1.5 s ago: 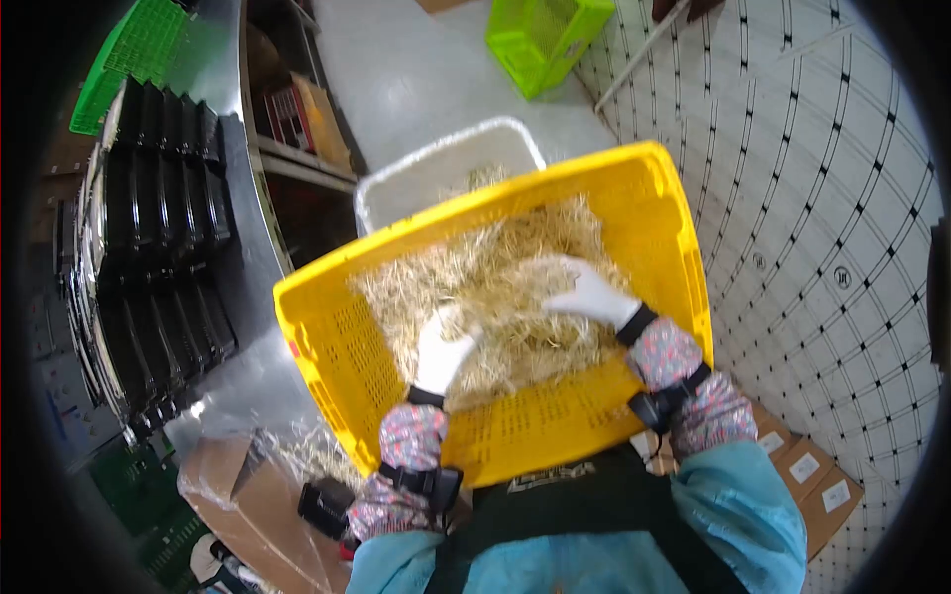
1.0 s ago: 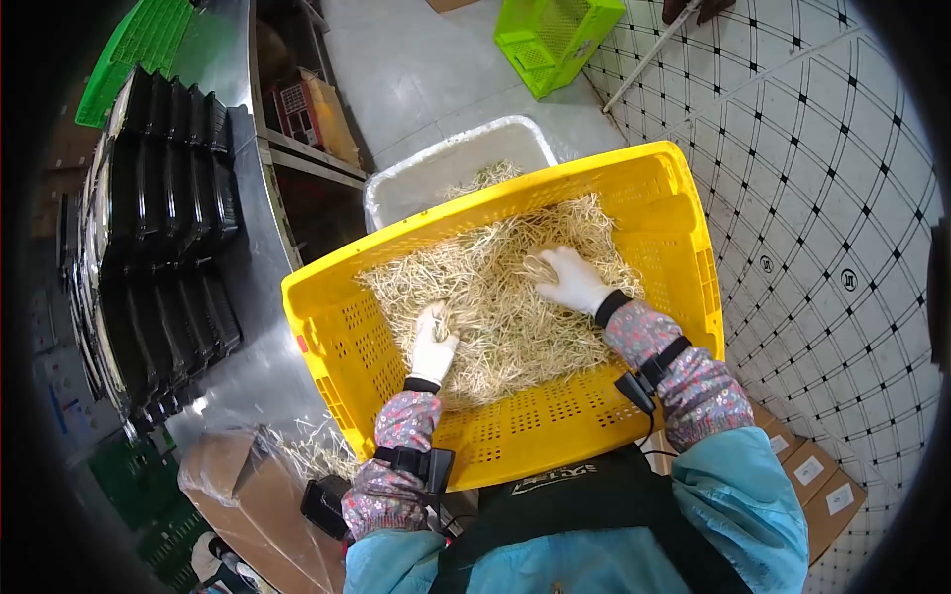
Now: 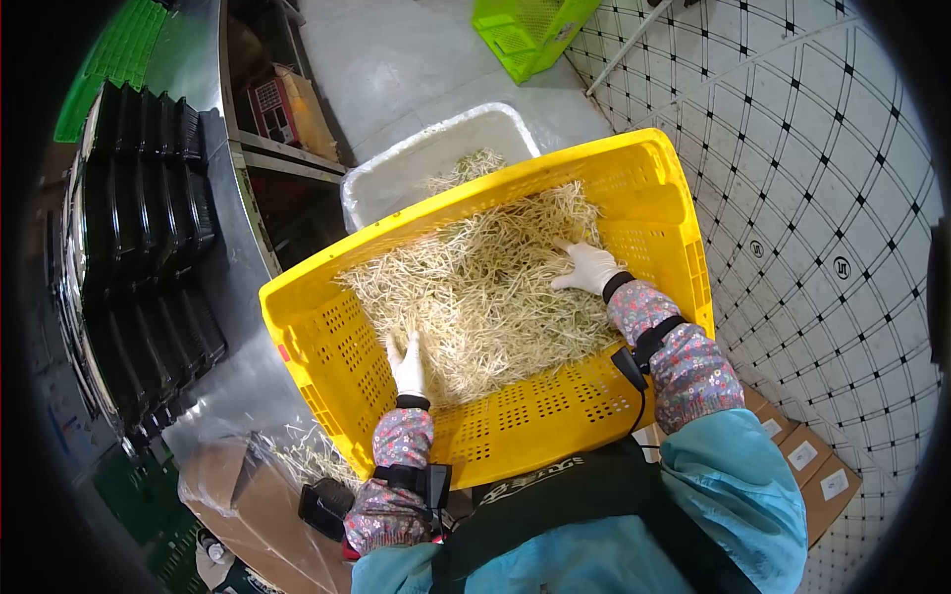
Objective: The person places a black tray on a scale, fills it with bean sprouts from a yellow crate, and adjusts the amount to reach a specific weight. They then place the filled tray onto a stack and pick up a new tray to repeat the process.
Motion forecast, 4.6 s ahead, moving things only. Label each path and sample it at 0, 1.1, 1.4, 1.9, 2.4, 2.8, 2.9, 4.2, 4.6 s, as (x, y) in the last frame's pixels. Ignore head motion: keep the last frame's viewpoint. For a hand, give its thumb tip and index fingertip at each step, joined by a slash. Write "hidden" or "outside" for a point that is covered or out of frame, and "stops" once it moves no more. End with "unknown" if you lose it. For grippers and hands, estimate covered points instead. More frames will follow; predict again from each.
large handful of bean sprouts: hidden hidden hidden hidden hidden (468, 353) (471, 339) (420, 353) (439, 357)
left hand: (413, 334)/(390, 331) (404, 335)/(396, 324) (407, 314)/(399, 313) (396, 335)/(365, 321) (482, 411)/(446, 354) (468, 382)/(437, 343) (457, 391)/(432, 359) (328, 540)/(327, 540) (322, 532)/(320, 527)
right hand: (557, 284)/(559, 238) (454, 296)/(463, 253) (455, 279)/(474, 253) (439, 278)/(439, 242) (522, 387)/(480, 348) (502, 345)/(469, 321) (506, 315)/(485, 294) (445, 372)/(422, 317) (469, 380)/(436, 315)

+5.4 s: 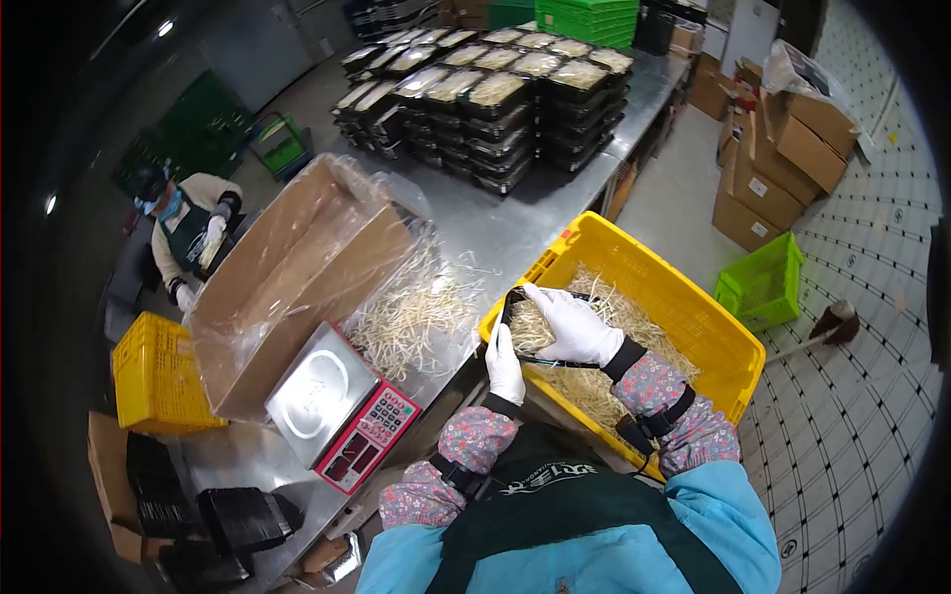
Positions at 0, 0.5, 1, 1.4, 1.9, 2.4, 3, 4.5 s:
black plastic tray: (544, 327) (304, 385) (305, 388) (310, 379) (301, 382) (306, 375) (303, 380) (306, 371)
large handful of bean sprouts: (530, 324) (297, 384) (305, 382) (312, 371) (297, 385) (305, 381) (301, 384) (309, 372)
left hand: (501, 327)/(505, 313) (290, 404)/(288, 397) (316, 394)/(291, 368) (323, 381)/(292, 360) (317, 414)/(265, 389) (322, 394)/(291, 377) (314, 409)/(270, 395) (407, 352)/(383, 295)
right hand: (540, 353)/(531, 286) (307, 378)/(288, 343) (333, 368)/(319, 350) (316, 331)/(319, 326) (301, 372)/(294, 358) (311, 385)/(303, 374) (300, 366)/(298, 356) (442, 331)/(423, 285)

